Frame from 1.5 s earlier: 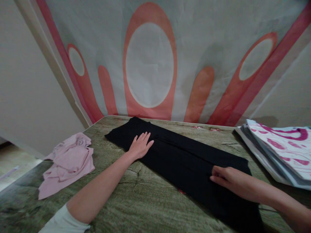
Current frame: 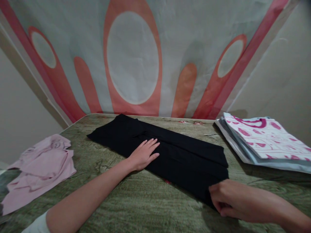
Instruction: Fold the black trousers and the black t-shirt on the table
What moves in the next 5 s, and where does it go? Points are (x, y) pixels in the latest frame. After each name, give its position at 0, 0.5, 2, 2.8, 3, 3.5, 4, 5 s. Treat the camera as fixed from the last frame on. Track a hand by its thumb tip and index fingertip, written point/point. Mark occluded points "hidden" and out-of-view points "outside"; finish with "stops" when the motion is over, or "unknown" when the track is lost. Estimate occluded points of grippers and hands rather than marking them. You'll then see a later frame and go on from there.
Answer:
black trousers: (164, 153) (166, 155) (168, 157) (166, 157) (166, 156) (166, 157) (168, 155) (172, 156)
left hand: (159, 155)/(161, 144) (159, 157)/(162, 145) (144, 144)/(143, 136) (123, 136)/(124, 131) (123, 135)/(125, 132) (132, 137)/(133, 131) (137, 142)/(138, 134) (122, 131)/(118, 125)
right hand: (228, 209)/(225, 218) (232, 211)/(223, 209) (191, 172)/(188, 153) (164, 156)/(161, 141) (147, 137)/(148, 130) unknown

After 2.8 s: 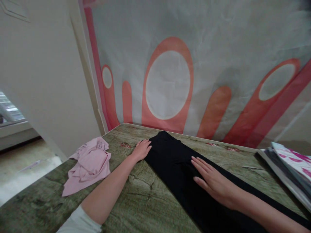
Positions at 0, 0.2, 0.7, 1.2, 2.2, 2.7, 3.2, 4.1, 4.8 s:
black trousers: (194, 180) (193, 179) (194, 180) (197, 179) (200, 181) (199, 179) (203, 179) (204, 181) (206, 184)
left hand: (151, 146)/(152, 142) (151, 146)/(152, 142) (160, 149)/(160, 143) (165, 155)/(164, 147) (149, 142)/(147, 135) (158, 140)/(159, 136) (188, 158)/(191, 156) (186, 156)/(188, 155) (205, 173)/(212, 166)
right hand: (195, 178)/(190, 160) (175, 153)/(174, 145) unknown

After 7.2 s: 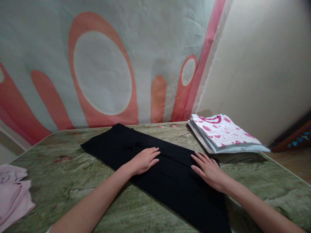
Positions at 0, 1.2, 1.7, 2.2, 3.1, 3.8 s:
black trousers: (159, 163) (155, 163) (149, 165) (149, 163) stops
right hand: (193, 169)/(191, 156) (192, 170)/(190, 157) (147, 180)/(142, 167) (126, 188)/(123, 170) (126, 181)/(122, 170) (108, 179)/(107, 169)

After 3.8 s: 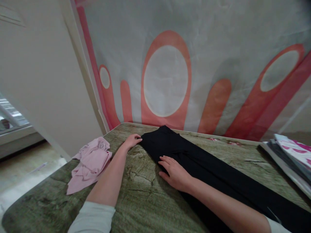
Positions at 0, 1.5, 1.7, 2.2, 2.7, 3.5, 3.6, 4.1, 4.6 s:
left hand: (143, 140)/(141, 139) (140, 136)/(139, 140) (140, 138)/(138, 141) (152, 142)/(153, 138) (152, 147)/(148, 140) (155, 148)/(154, 141) (155, 148)/(154, 141) (157, 146)/(155, 139) unknown
right hand: (161, 173)/(159, 163) (166, 168)/(164, 154) (157, 161)/(157, 149) (156, 158)/(158, 147) (160, 168)/(158, 155) (153, 177)/(156, 158) (160, 187)/(161, 165) outside/(204, 209) (232, 211)/(217, 188)

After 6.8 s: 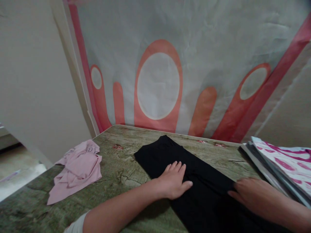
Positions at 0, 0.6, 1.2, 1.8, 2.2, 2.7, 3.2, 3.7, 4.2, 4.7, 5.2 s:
black trousers: (199, 189) (187, 177) (187, 176) (187, 177) (187, 177) (187, 178) (187, 178) (187, 178) (189, 180) (192, 185) (194, 185)
left hand: (192, 184)/(187, 165) (166, 133)/(165, 135) (164, 136)/(166, 135) (164, 133)/(164, 134) (165, 134)/(164, 135) (166, 133)/(164, 133) (163, 133)/(164, 132) (165, 135)/(164, 137) (170, 139)/(171, 140) (173, 142)/(173, 138) (171, 143)/(171, 139)
right hand: (230, 192)/(241, 200) (174, 141)/(173, 141) (174, 142)/(173, 142) (175, 142)/(175, 142) (177, 142)/(176, 144) (177, 142)/(177, 143) (178, 142)/(177, 143) (178, 142)/(176, 142) (185, 139)/(184, 141) (188, 149)/(188, 150) (189, 149)/(189, 151)

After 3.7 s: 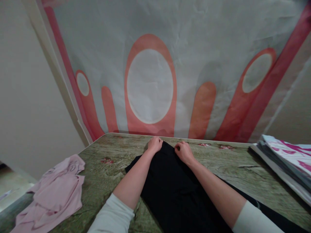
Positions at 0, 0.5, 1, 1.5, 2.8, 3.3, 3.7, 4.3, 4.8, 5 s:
black trousers: (192, 194) (195, 197) (199, 204) (201, 206) (197, 209) (196, 202) (193, 201) (193, 200) (193, 205) (198, 205)
left hand: (162, 141)/(162, 144) (168, 146)/(169, 148) (172, 150)/(171, 145) (169, 151)/(169, 147) (144, 181)/(142, 164) (133, 164)/(130, 166) (133, 166)/(130, 169) (132, 164)/(130, 163) (154, 188)/(156, 170) (153, 188)/(155, 170)
right hand: (177, 149)/(175, 149) (185, 145)/(184, 147) (190, 157)/(190, 159) (191, 157)/(191, 159) (165, 160)/(165, 150) (166, 147)/(165, 146) (163, 144)/(164, 142) (164, 139)/(166, 139) (169, 173)/(163, 160) (177, 159)/(174, 150)

